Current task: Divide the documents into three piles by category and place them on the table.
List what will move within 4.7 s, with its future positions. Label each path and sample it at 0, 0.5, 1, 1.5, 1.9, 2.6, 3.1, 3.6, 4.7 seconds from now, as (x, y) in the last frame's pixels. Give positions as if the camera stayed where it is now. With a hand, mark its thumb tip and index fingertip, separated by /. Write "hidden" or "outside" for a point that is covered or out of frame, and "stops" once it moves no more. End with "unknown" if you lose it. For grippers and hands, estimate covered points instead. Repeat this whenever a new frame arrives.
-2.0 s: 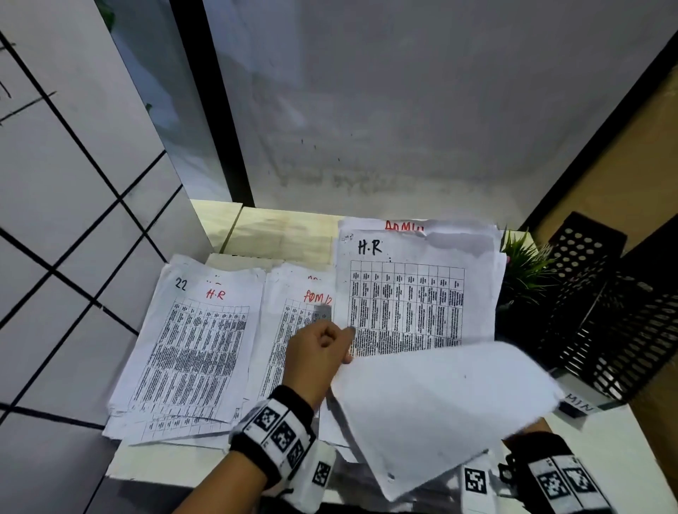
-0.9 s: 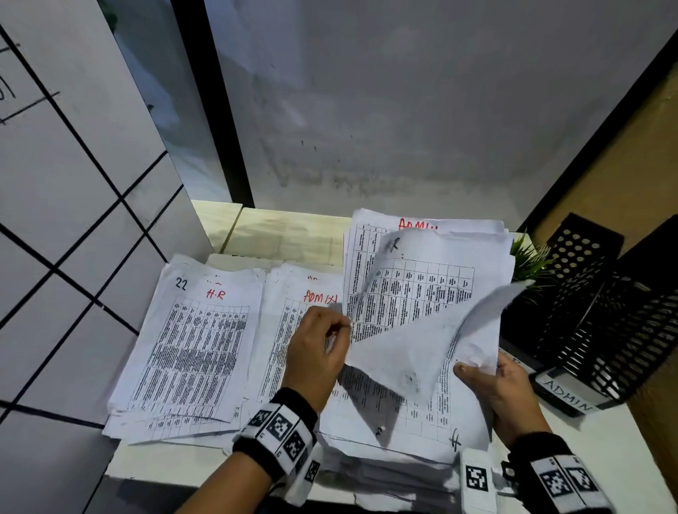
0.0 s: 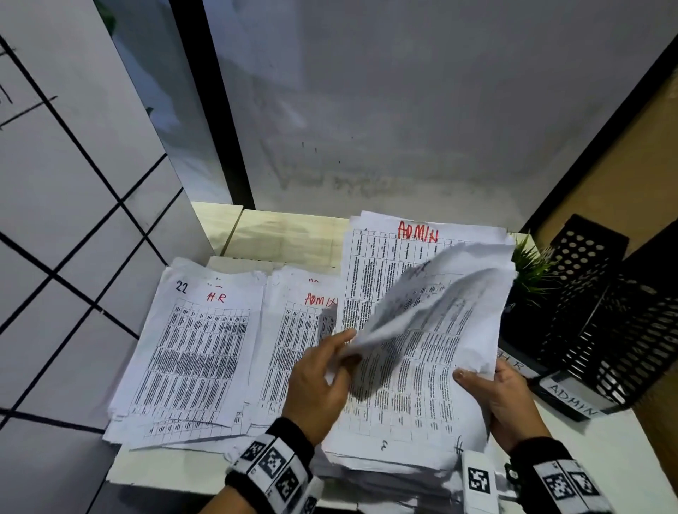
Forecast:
stack of printed documents: (418, 339) (475, 301) (456, 325) (419, 342) (411, 350) (416, 336) (421, 326) (421, 339) (495, 325)
sheets marked HR in black: (418, 350) (334, 364) (202, 348) (190, 347) stops
sheets marked ADMIN in red: (387, 270) (472, 301) (447, 331) (413, 343) (407, 352) (441, 365) (440, 387) (438, 363) (305, 306)
sheets marked HR in red: hidden hidden hidden hidden hidden hidden hidden (444, 291) (495, 327)
left hand: (360, 361)/(361, 331) (248, 325)/(273, 346) (156, 348)/(162, 329) (302, 310)/(302, 304) (339, 311)/(327, 301) (365, 336)/(371, 357) (348, 312)/(332, 305) (358, 327)/(361, 309) (247, 294)/(256, 288)
right hand: (454, 378)/(452, 355) (482, 380)/(476, 366) (483, 381)/(474, 359) (459, 385)/(455, 361) (456, 385)/(454, 363) (450, 373)/(449, 360) (459, 368)/(471, 355) (455, 367)/(455, 364) (511, 384)/(516, 378)

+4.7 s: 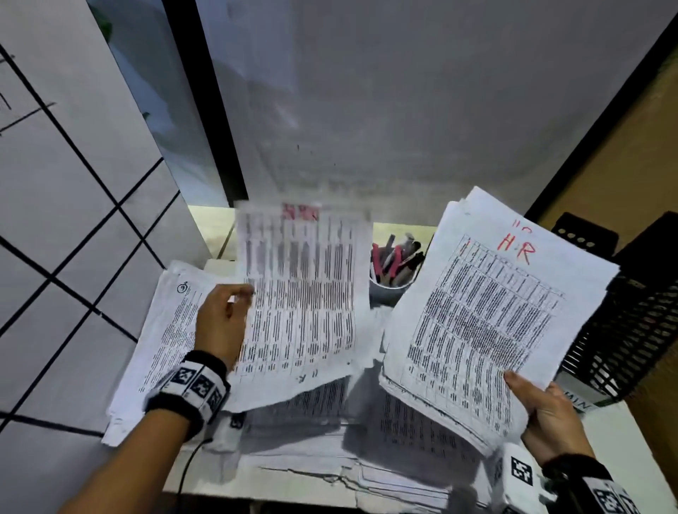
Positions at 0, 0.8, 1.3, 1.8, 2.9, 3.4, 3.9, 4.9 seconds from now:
stack of printed documents: (489, 321) (429, 340) (422, 342) (415, 342) (413, 343) (416, 344) (451, 344) (405, 352)
sheets marked ADMIN in red: (302, 305) (285, 328) stops
sheets marked HR in red: (489, 323) (427, 345) (419, 346) (410, 347) (409, 349) (415, 348) (348, 317) (184, 345)
sheets marked ADMIN in red: hidden hidden hidden hidden hidden (395, 289) (446, 349) (395, 357)
left hand: (244, 295)/(253, 289) (354, 296)/(343, 291) (354, 310)/(348, 297) (351, 315)/(350, 298) (340, 321)/(340, 314) (351, 334)/(358, 326) (285, 331)/(290, 328) (313, 323)/(307, 308)
right hand: (506, 378)/(510, 372) (466, 376)/(464, 356) (460, 379)/(459, 356) (450, 379)/(451, 358) (445, 384)/(448, 363) (450, 384)/(447, 360) (448, 381)/(445, 360) (441, 390)/(439, 366)

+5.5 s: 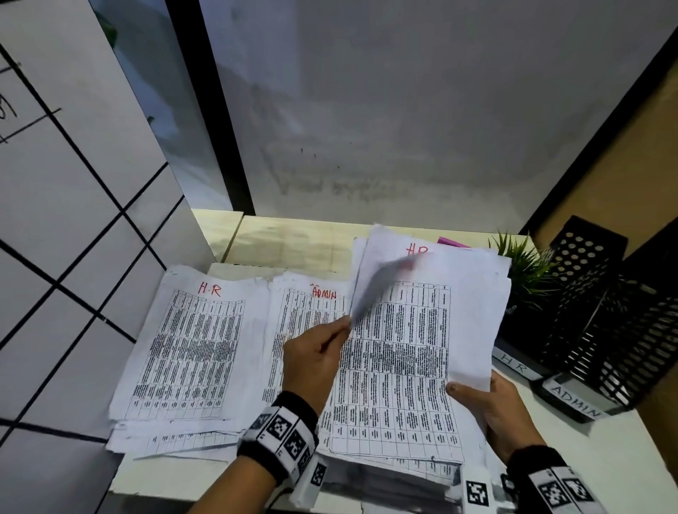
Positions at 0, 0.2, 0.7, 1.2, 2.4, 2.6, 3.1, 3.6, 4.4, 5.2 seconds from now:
stack of printed documents: (411, 355) (411, 355) (411, 355) (411, 357) (463, 335) (462, 332) (435, 346) (417, 349) (411, 363) (387, 363)
sheets marked ADMIN in red: (400, 358) (403, 355) (408, 355) (401, 359) (303, 325) (292, 344) (293, 327) stops
sheets marked HR in red: hidden hidden hidden hidden (460, 337) (457, 334) (431, 348) (414, 353) (408, 355) (391, 340)
left hand: (345, 335)/(348, 316) (344, 343)/(344, 323) (354, 331)/(362, 358) (345, 335)/(350, 328) (251, 329)/(256, 320) (236, 347)/(254, 329) (320, 316)/(314, 311) (343, 344)/(347, 328) (341, 350)/(323, 330) (336, 379)/(324, 371)
right hand: (450, 401)/(442, 370) (452, 402)/(441, 372) (450, 404)/(442, 372) (450, 406)/(441, 370) (477, 387)/(477, 366) (479, 392)/(478, 369) (460, 389)/(464, 370) (450, 392)/(452, 374) (441, 399)/(440, 375) (418, 391)/(422, 375)

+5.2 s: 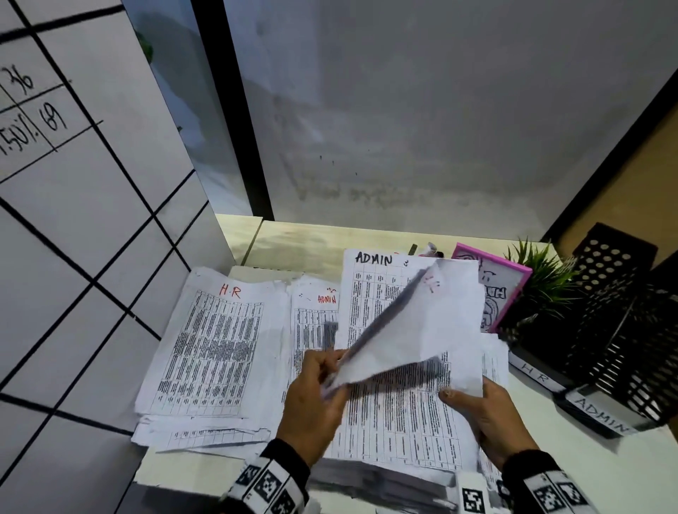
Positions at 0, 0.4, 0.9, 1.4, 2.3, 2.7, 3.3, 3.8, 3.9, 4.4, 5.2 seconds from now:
stack of printed documents: (405, 366) (336, 377) (330, 361) (347, 353) (315, 340) (315, 340) (315, 340) (315, 340) (315, 340) (315, 340) hidden
sheets marked HR in red: (408, 344) (227, 347) (221, 368) (214, 368) stops
thick stack of printed documents: (494, 360) (494, 360) (494, 360) (494, 360) (467, 391) (471, 370) (442, 366) (434, 360) (439, 362) (442, 360) (498, 355)
sheet marked ADMIN in black: hidden (455, 389) (455, 389) (455, 389) (485, 381) (503, 363) (472, 368) (462, 361) (468, 360) (477, 352) (353, 356)
sheets marked HR in red: hidden hidden hidden hidden hidden hidden hidden hidden hidden (408, 295) (493, 354)
left hand: (353, 380)/(342, 371) (182, 361)/(168, 370) (175, 380)/(182, 371) (376, 359)/(382, 345) (437, 335)/(435, 319) (400, 289)/(369, 272) (372, 310)/(346, 298) (355, 310)/(352, 295) (359, 313)/(363, 298) (379, 347)/(385, 335) (293, 345)/(309, 332)
right hand: (435, 396)/(439, 381) (388, 385)/(385, 382) (369, 363)/(375, 368) (481, 414)/(505, 413) (488, 429)/(509, 409) (520, 430)/(511, 410) (494, 421)/(476, 390) (470, 407)/(466, 384) (467, 403)/(467, 384) (477, 407)/(470, 381) (528, 411)/(530, 386)

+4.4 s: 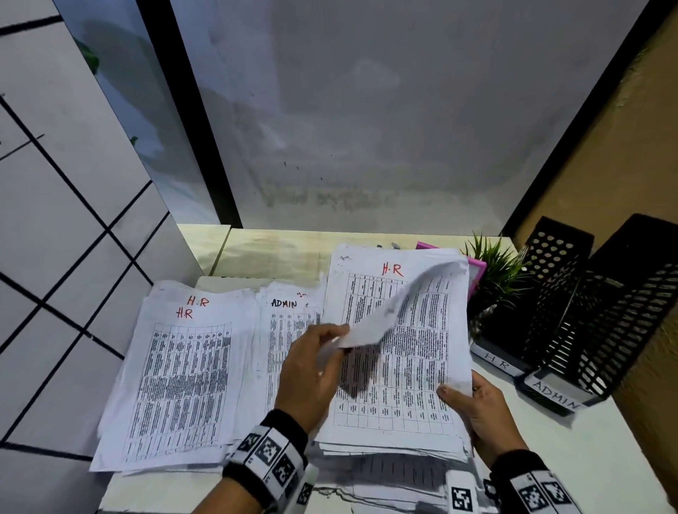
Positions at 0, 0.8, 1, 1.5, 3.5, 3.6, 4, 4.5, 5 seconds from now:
thick stack of printed documents: (400, 355) (452, 347) (443, 357) (422, 368) hidden (404, 335) (431, 350) (409, 358) (399, 368)
sheet marked ADMIN in black: (400, 344) (309, 359) (271, 352) stops
sheets marked HR in red: (371, 295) (452, 346) (438, 355) (417, 364) (426, 388) (422, 382) (285, 331) (199, 377) (191, 382)
sheets marked ADMIN in red: hidden hidden hidden hidden hidden (406, 307) (442, 348) (424, 354) (404, 359)
left hand: (343, 347)/(346, 335) (263, 353)/(279, 338) (290, 344)/(293, 333) (350, 322)/(336, 318) (339, 372)/(352, 346) (327, 353)/(346, 347) (237, 320)/(213, 324) (157, 375)/(152, 356) (343, 317)/(331, 311)
right hand: (438, 397)/(432, 373) (484, 396)/(486, 373) (475, 405)/(476, 376) (461, 406)/(459, 380) unknown

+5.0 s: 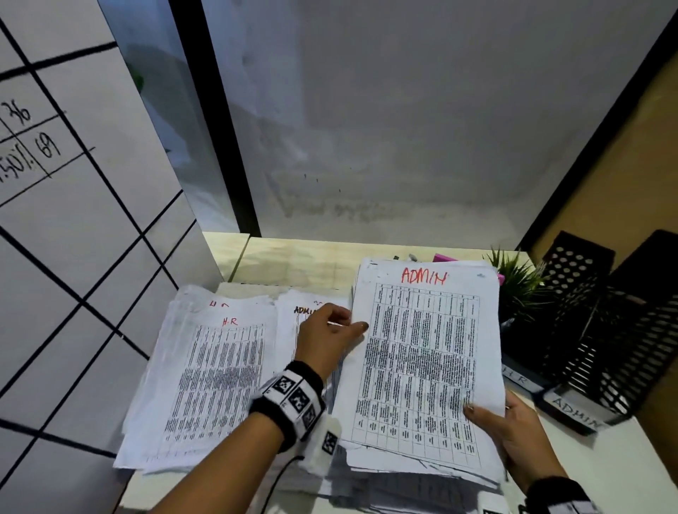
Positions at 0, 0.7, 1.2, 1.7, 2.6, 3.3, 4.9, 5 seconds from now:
thick stack of printed documents: (424, 371) (420, 370) (421, 370) (426, 372) (427, 380) (460, 364) hidden hidden
sheets marked ADMIN in red: (422, 369) (421, 361) (432, 371) (426, 367) (423, 353) (326, 363) (296, 350) (296, 350)
left hand: (362, 325)/(349, 319) (354, 340)/(357, 326) (365, 329)/(355, 349) (358, 336)/(356, 318) (366, 345)/(350, 360) (287, 383)/(288, 358) unknown
right hand: (463, 421)/(461, 388) (461, 414)/(459, 388) (458, 413)/(457, 389) (465, 419)/(463, 391) (466, 415)/(463, 388) (494, 423)/(495, 393) unknown

